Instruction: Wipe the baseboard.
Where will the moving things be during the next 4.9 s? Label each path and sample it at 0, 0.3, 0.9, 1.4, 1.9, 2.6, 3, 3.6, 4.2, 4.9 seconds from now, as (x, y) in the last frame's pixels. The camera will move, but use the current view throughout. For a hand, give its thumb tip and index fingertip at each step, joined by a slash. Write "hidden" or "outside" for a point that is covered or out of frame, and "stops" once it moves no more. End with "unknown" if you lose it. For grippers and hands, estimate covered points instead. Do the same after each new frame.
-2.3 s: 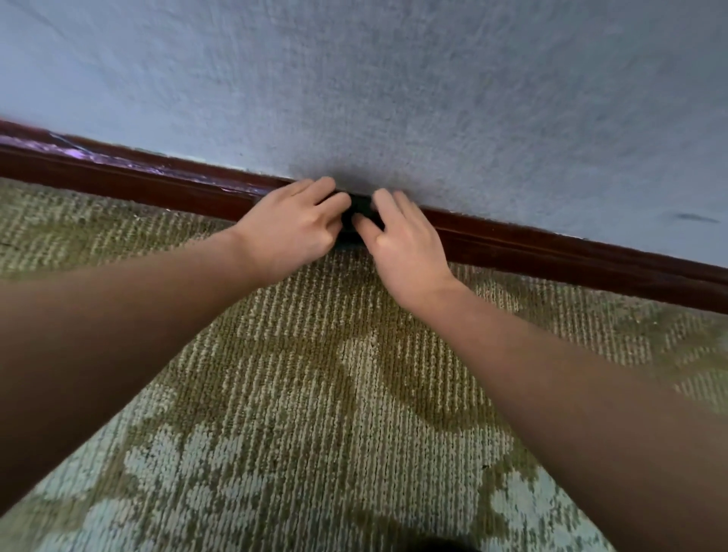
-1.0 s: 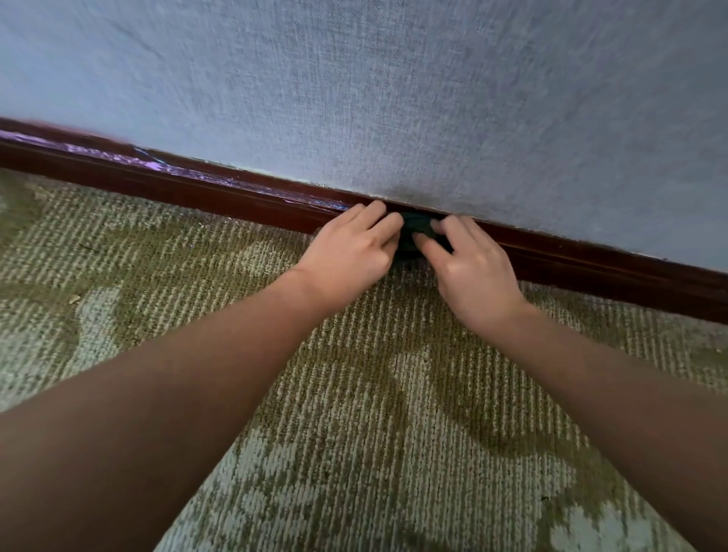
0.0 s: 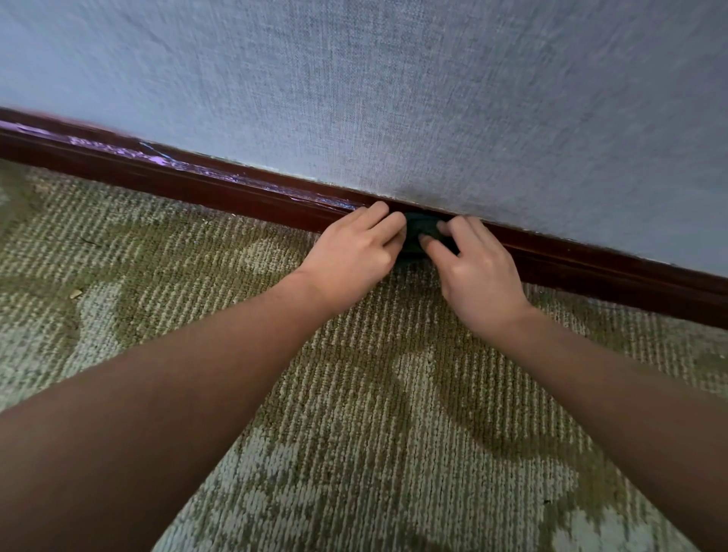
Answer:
dark green cloth: (415, 236) (415, 235) (415, 236) (414, 237) (414, 237) (407, 238) (361, 231) (358, 225) (350, 224) (365, 232)
left hand: (383, 240)/(390, 232) (384, 242)/(392, 234) (384, 244)/(391, 236) (375, 251)/(392, 236) (382, 248)/(391, 239) (380, 235)/(388, 233) (324, 220)/(341, 209) (324, 231)/(337, 220) (310, 220)/(328, 209) (332, 230)/(337, 226)
right hand: (443, 254)/(437, 240) (444, 256)/(436, 241) (447, 257)/(436, 239) (448, 258)/(436, 238) (448, 261)/(435, 236) (445, 256)/(431, 236) (404, 257)/(388, 234) (391, 237)/(377, 218) (385, 234)/(369, 214) (395, 241)/(379, 218)

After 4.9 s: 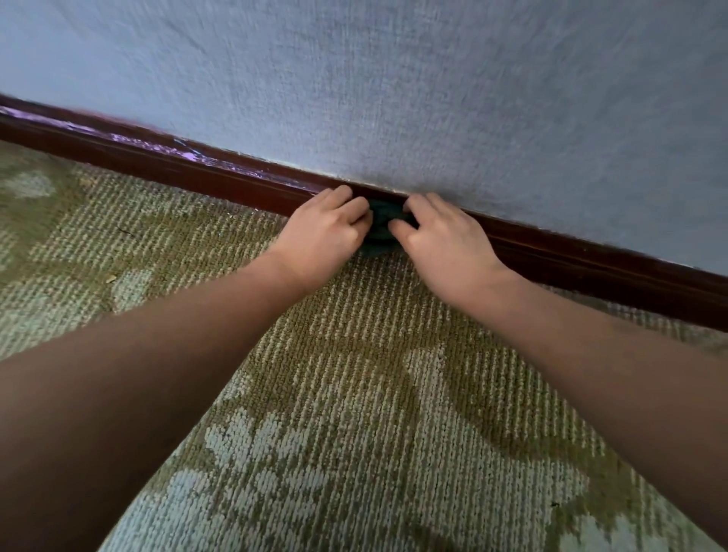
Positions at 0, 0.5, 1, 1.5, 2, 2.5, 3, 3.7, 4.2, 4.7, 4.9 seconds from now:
dark green cloth: (381, 228) (392, 230) (389, 228) (389, 231) (388, 229) (380, 225) (321, 211) (347, 214) (341, 215) (309, 205) (306, 209)
left hand: (349, 224)/(354, 222) (359, 226)/(366, 223) (360, 228)/(366, 213) (354, 229)/(365, 213) (360, 221)/(368, 214) (343, 242)/(358, 234) (274, 211)/(297, 194) (313, 198)/(332, 202) (306, 213)/(310, 225) (267, 213)/(287, 199) (268, 216)/(284, 204)
right hand: (410, 236)/(395, 215) (429, 263)/(421, 247) (412, 259)/(411, 256) (419, 243)/(414, 246) (418, 221)/(415, 226) (400, 218)/(403, 228) (350, 217)/(343, 217) (381, 229)/(374, 222) (356, 221)/(362, 217) (325, 221)/(331, 222) (332, 221)/(328, 213)

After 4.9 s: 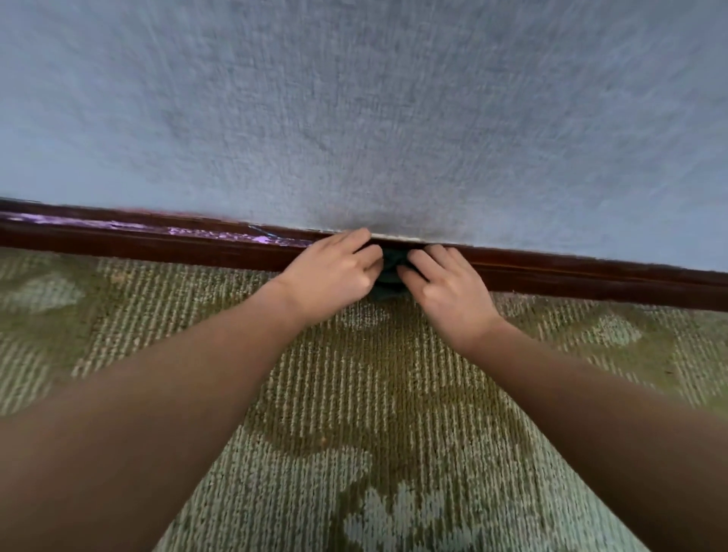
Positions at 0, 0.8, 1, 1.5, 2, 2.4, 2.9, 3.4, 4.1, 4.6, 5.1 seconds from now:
dark green cloth: (390, 273) (408, 273) (404, 273) (371, 271) (374, 272) (378, 273) (352, 270) (345, 270) (405, 268) (308, 260) (348, 263)
left hand: (349, 286)/(367, 271) (363, 279)/(386, 267) (359, 280)/(380, 267) (333, 274)/(350, 261) (342, 266)/(354, 257) (348, 269)/(354, 261) (319, 265)/(328, 257) (319, 266)/(325, 256) (371, 274)/(378, 268) (273, 255)/(282, 246) (314, 257)/(322, 247)
right hand: (423, 282)/(412, 273) (442, 283)/(428, 272) (438, 272)/(425, 269) (403, 270)/(394, 268) (407, 278)/(399, 270) (413, 282)/(402, 271) (388, 282)/(373, 270) (389, 282)/(370, 267) (440, 296)/(439, 283) (323, 246)/(326, 224) (370, 266)/(364, 247)

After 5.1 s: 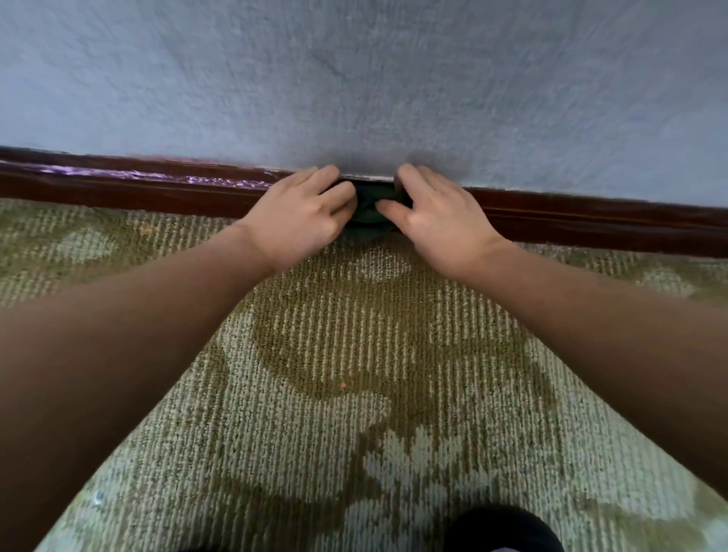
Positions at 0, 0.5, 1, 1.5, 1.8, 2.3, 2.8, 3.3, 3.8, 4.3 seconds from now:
dark green cloth: (366, 209) (401, 213) (364, 213) (334, 213) (335, 212) (339, 205) stops
left hand: (331, 203)/(339, 193) (360, 219)/(374, 207) (329, 206)/(342, 200) (284, 209)/(308, 193) (283, 208)/(308, 193) (283, 208)/(305, 191) (283, 207)/(304, 188) (289, 206)/(306, 188) stops
right hand: (390, 212)/(384, 192) (428, 218)/(422, 204) (406, 234)/(395, 222) (376, 235)/(364, 223) (380, 217)/(360, 197) (372, 213)/(358, 193) (372, 210)/(353, 188) (372, 211)/(357, 193) (372, 210)/(357, 193) (383, 219)/(365, 198)

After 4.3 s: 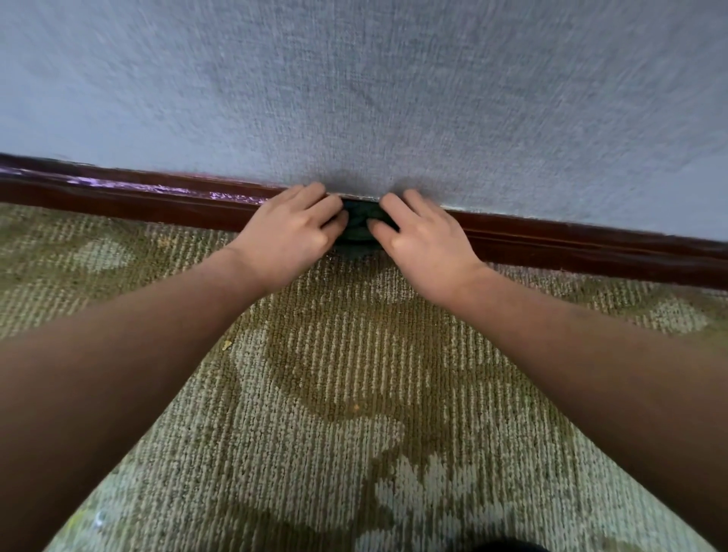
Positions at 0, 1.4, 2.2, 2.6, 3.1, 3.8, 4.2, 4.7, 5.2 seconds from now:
dark green cloth: (357, 226) (330, 226) (320, 217) (313, 217) (311, 227) (316, 232) (320, 225) (296, 228) (314, 228)
left hand: (313, 225)/(329, 211) (287, 224)/(307, 209) (272, 217)/(290, 196) (275, 208)/(289, 191) (272, 216)/(284, 205) (270, 226)/(287, 211) (265, 229)/(289, 200) (241, 228)/(270, 204) (252, 233)/(280, 204)
right hand: (403, 241)/(385, 220) (369, 259)/(353, 238) (355, 224)/(338, 202) (364, 248)/(342, 218) (358, 250)/(338, 225) (358, 255)/(346, 233) (368, 245)/(345, 213) (336, 245)/(318, 222) (367, 241)/(340, 210)

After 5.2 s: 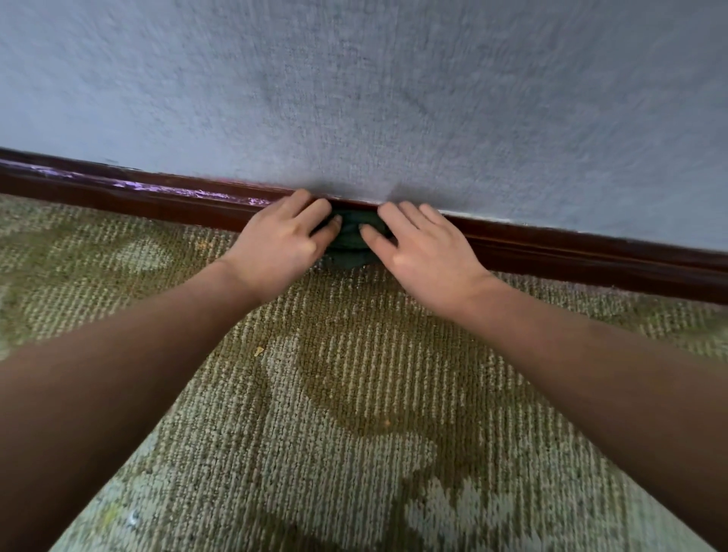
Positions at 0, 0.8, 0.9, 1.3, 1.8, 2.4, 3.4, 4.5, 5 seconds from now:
dark green cloth: (350, 237) (373, 239) (371, 239) (353, 236) (311, 232) (328, 234) (263, 225) (322, 229) (280, 222)
left hand: (288, 241)/(317, 212) (346, 233)/(348, 224) (331, 236)/(343, 224) (311, 234)/(322, 221) (284, 220)/(293, 216) (283, 224)/(302, 217) (200, 228)/(229, 200) (271, 226)/(287, 207) (229, 208)/(254, 198)
right hand: (404, 252)/(378, 219) (405, 256)/(391, 238) (401, 266)/(387, 241) (389, 244)/(370, 231) (348, 232)/(345, 220) (372, 253)/(355, 215) (304, 229)/(266, 187) (382, 260)/(347, 216) (337, 249)/(308, 211)

